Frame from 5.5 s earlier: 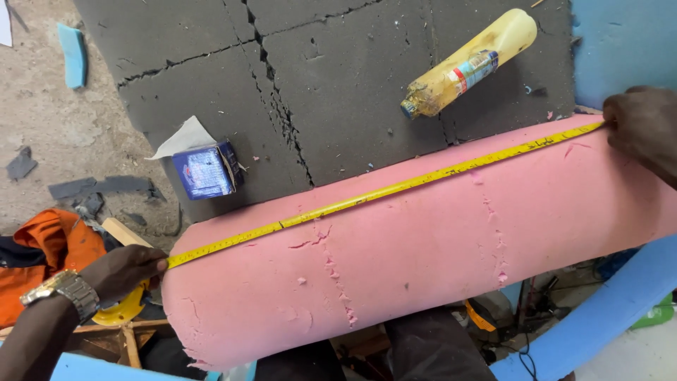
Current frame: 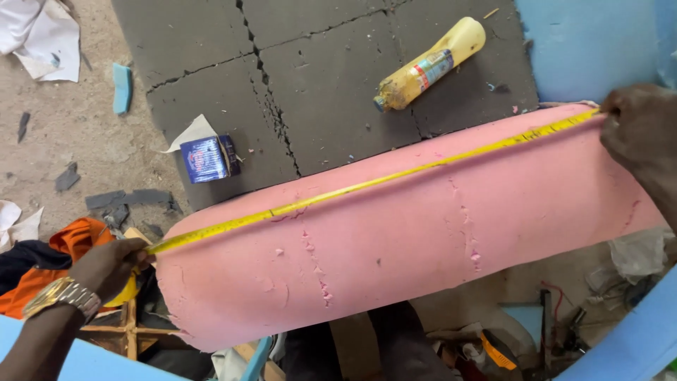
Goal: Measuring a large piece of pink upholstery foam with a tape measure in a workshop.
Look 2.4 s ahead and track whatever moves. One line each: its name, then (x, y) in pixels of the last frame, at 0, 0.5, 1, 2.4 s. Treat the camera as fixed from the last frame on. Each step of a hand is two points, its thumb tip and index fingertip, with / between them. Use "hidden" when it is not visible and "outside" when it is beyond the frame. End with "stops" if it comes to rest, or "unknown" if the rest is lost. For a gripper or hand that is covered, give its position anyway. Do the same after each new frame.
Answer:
yellow tape measure: (365, 185) (398, 232) (377, 253) (312, 256)
left hand: (139, 255)/(149, 259) (146, 309)/(174, 295) (120, 337)/(134, 317) (147, 307)/(162, 299)

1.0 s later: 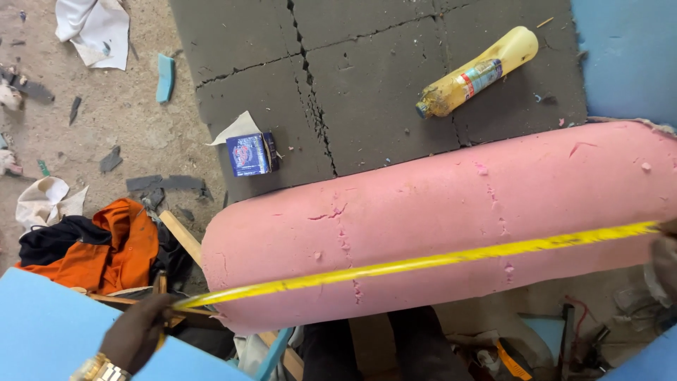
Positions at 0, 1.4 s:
yellow tape measure: (413, 264) (349, 261)
left hand: (165, 322)/(177, 303) (191, 296)/(203, 289)
right hand: (653, 240)/(641, 229) (523, 239)/(514, 238)

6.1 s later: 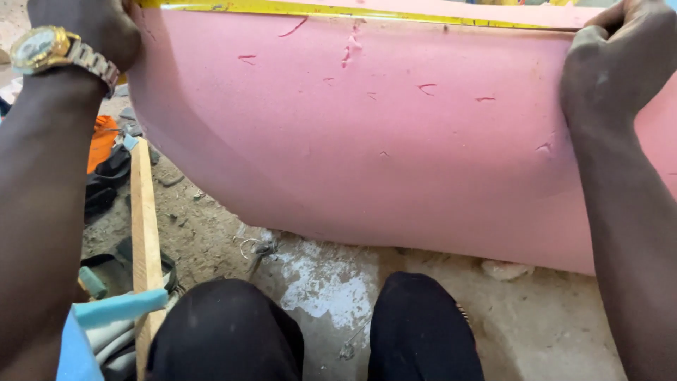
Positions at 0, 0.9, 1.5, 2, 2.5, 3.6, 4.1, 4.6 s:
yellow tape measure: (338, 11) (333, 72) (348, 91) (372, 106) (368, 130) (371, 141) (370, 143) (355, 68)
left hand: (84, 24)/(81, 23) (100, 76)/(132, 87) (97, 104)/(131, 99) (122, 105)/(140, 103) (140, 128)/(150, 116) (130, 148)/(151, 128) (135, 136)/(146, 137) (102, 62)/(126, 61)
right hand: (613, 34)/(600, 41) (615, 90)/(602, 79) (593, 99)/(587, 93) unknown

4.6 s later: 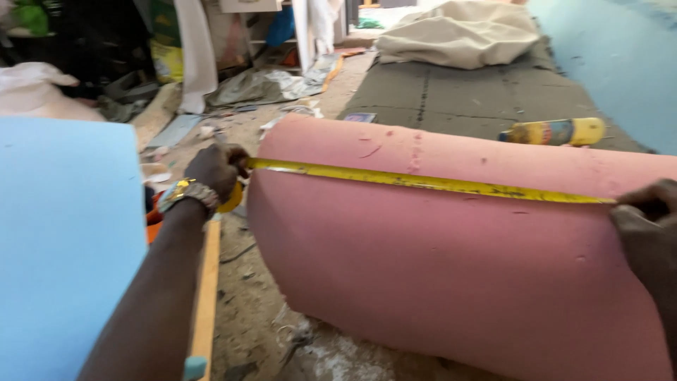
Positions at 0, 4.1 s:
yellow tape measure: (418, 182) (423, 270)
left hand: (238, 164)/(252, 164) (239, 241)/(250, 238)
right hand: (621, 205)/(615, 198) (593, 307)/(599, 310)

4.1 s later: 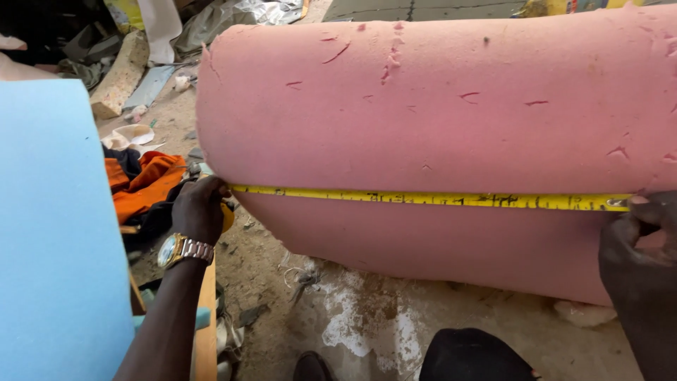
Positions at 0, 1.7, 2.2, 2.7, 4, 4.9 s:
yellow tape measure: (423, 198) (428, 241) (431, 249) (422, 252) (393, 256) (389, 82)
left hand: (218, 193)/(229, 189) (258, 219)/(258, 220) (265, 227)/(262, 225) (264, 240)/(265, 233) (269, 253)/(267, 242) (300, 132)/(304, 143)

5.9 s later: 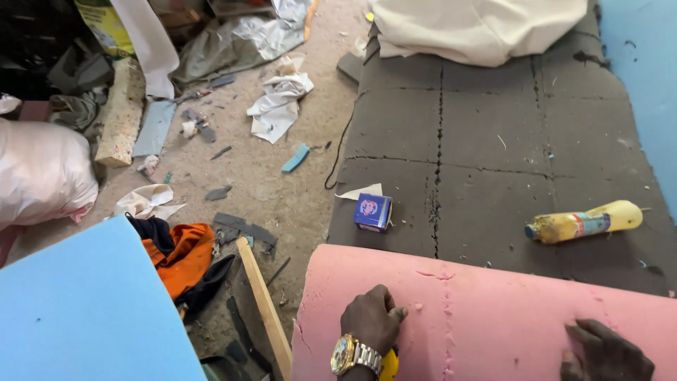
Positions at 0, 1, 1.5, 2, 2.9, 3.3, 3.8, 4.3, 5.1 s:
yellow tape measure: (388, 365) hidden hidden (378, 354) (320, 293) (295, 272) (291, 321) (305, 339) (315, 320)
left hand: (403, 311)/(388, 314) (419, 304)/(395, 303) (419, 302)/(395, 303) (405, 288)/(388, 304) (307, 254)/(311, 254) (254, 267)/(264, 240) (252, 299)/(286, 291) (220, 261)/(230, 258) (239, 271)/(246, 261)

